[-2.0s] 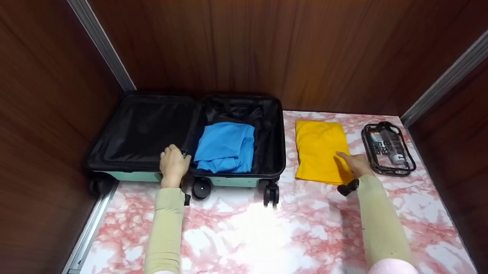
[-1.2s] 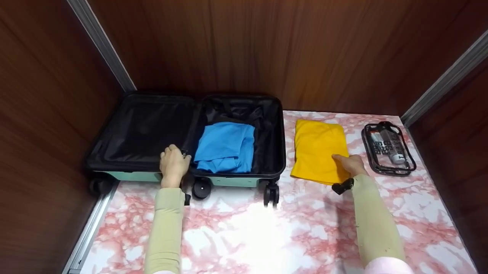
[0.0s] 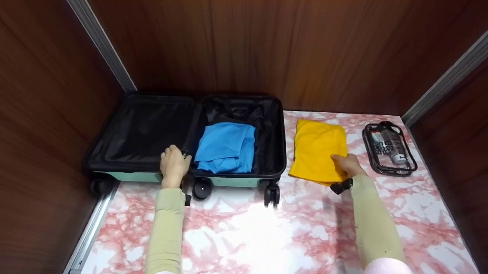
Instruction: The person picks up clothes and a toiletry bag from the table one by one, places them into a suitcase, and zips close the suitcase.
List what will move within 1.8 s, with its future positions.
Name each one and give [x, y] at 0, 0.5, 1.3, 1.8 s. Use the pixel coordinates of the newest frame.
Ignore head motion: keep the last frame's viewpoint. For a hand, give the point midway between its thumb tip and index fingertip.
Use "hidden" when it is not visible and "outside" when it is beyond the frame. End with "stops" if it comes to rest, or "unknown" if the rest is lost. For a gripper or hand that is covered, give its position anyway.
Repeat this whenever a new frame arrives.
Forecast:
right hand: [340, 155] [339, 153] [336, 141] unknown

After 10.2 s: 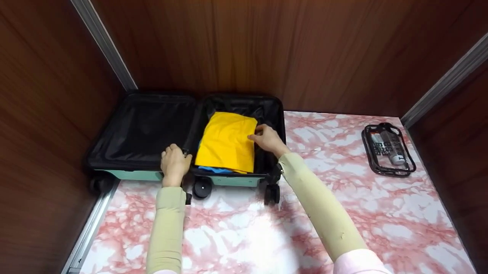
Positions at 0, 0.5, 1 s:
right hand: [256, 131] [262, 121] unknown

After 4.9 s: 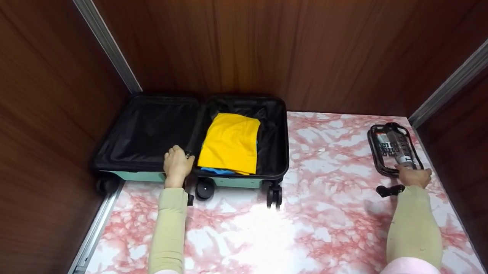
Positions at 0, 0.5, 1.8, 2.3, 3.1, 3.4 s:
clear toiletry bag with black trim: [395, 150] [393, 151] [385, 156] [386, 150] [385, 143] [383, 137]
right hand: [417, 164] [412, 168] [396, 167] [396, 163] [397, 152] [393, 143]

